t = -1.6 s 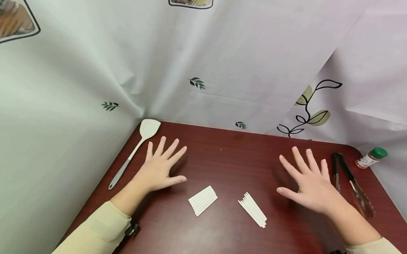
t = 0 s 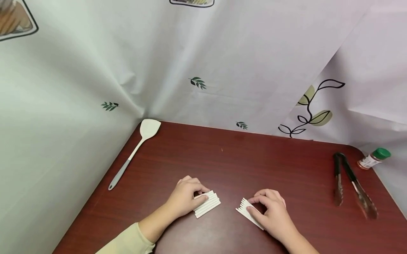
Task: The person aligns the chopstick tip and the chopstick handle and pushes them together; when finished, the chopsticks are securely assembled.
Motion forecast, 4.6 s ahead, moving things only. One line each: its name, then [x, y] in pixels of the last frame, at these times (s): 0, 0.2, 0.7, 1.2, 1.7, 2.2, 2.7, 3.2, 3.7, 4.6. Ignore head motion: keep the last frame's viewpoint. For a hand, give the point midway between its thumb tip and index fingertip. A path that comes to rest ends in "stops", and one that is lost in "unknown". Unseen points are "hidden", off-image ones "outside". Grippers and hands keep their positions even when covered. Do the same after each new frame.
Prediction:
white chopstick handle: [202, 195] [203, 196] [202, 197] [201, 192] [202, 188] [206, 183] [213, 187] [214, 191] [215, 192] [217, 193]
white chopstick tip: [254, 208] [252, 210] [252, 211] [253, 208] [257, 197] [247, 187] [243, 191] [241, 195] stops
left hand: [205, 198] [206, 199] [204, 200] [204, 196] [206, 192] [211, 186] [218, 191] [219, 194] stops
right hand: [247, 210] [245, 212] [244, 215] [245, 212] [248, 196] [236, 188] [231, 193] [228, 197] stops

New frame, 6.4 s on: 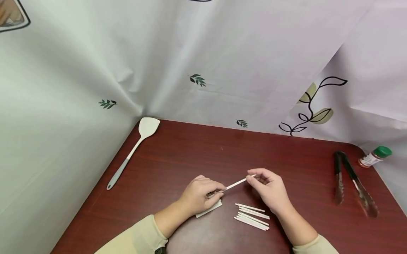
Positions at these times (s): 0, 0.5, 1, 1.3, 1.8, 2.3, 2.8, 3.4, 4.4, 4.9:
white chopstick handle: [218, 192] [229, 188] [213, 174] [210, 172] [205, 172] [194, 170] [188, 168] stops
white chopstick tip: [242, 181] [240, 163] [220, 152] [216, 153] [207, 153] [197, 150] [192, 149] hidden [192, 149] [192, 149]
left hand: [223, 195] [226, 201] [210, 184] [208, 182] [204, 182] [193, 179] [184, 177] [183, 177] [182, 169] [207, 193]
right hand: [246, 177] [240, 156] [216, 152] [211, 153] [203, 153] [193, 151] [187, 149] unknown

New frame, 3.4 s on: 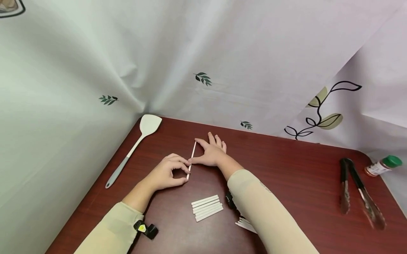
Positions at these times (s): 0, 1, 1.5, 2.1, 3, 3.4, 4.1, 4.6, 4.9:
white chopstick handle: [205, 200] [205, 200] [205, 200] [208, 200] [208, 200] [207, 195] [216, 204] [221, 211] [222, 214]
white chopstick tip: [251, 214] [251, 214] [251, 214] [253, 214] [255, 209] [260, 203] [261, 212] [256, 220] [253, 225]
left hand: [184, 179] [184, 171] [209, 197] [212, 202] [211, 204] [211, 200] [221, 207] [224, 215] [225, 219]

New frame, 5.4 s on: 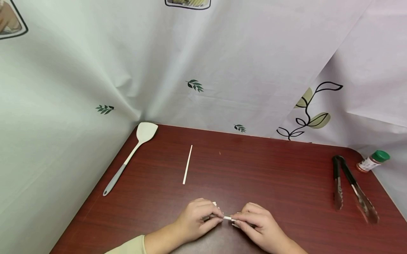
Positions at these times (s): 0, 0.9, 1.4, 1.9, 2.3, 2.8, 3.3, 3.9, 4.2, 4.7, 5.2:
white chopstick handle: [217, 216] [218, 218] [217, 218] [217, 218] [217, 218] [218, 218] [218, 218] [225, 215] [231, 223] [228, 210] [221, 197]
white chopstick tip: [245, 222] [245, 224] [245, 222] [245, 220] [245, 222] [245, 223] [245, 220] [250, 201] [250, 197] [244, 183] [232, 171]
left hand: [221, 222] [222, 224] [222, 224] [222, 224] [222, 225] [223, 226] [222, 223] [224, 224] [228, 237] [226, 225] [219, 211]
right hand: [231, 225] [232, 227] [231, 224] [232, 223] [231, 225] [230, 225] [232, 222] [251, 200] [253, 189] [243, 180] [229, 170]

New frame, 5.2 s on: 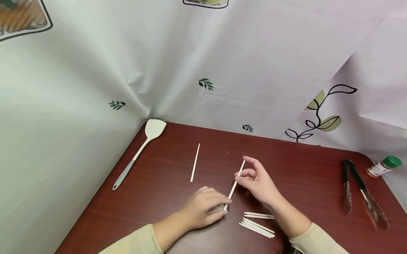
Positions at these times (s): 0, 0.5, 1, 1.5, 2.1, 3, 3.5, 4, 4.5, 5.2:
white chopstick handle: [230, 196] [218, 183] [214, 183] [211, 180] [204, 174] stops
white chopstick tip: [240, 171] [229, 162] [223, 163] [216, 160] [206, 155] stops
left hand: [227, 210] [215, 195] [212, 194] [210, 192] [201, 186] [198, 184] [198, 184] [201, 185] [209, 193] [219, 206]
right hand: [237, 170] [226, 163] [219, 164] [212, 161] [202, 156] [200, 155] [200, 152] [229, 144] [271, 164] [250, 213]

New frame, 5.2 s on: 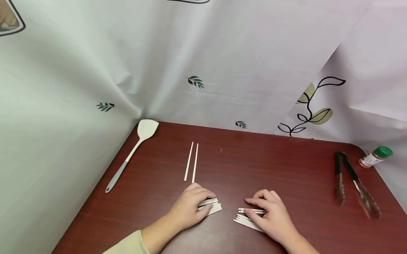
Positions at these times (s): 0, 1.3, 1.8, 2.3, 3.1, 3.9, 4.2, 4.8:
white chopstick handle: [207, 207] [204, 203] [203, 198] [203, 198] [213, 210] [218, 220] stops
white chopstick tip: [253, 210] [254, 213] [260, 204] [259, 206] [252, 216] [247, 226] stops
left hand: [212, 204] [209, 206] [207, 201] [208, 200] [218, 218] [223, 228] stops
right hand: [244, 210] [244, 215] [251, 202] [247, 206] [238, 216] [231, 229] stops

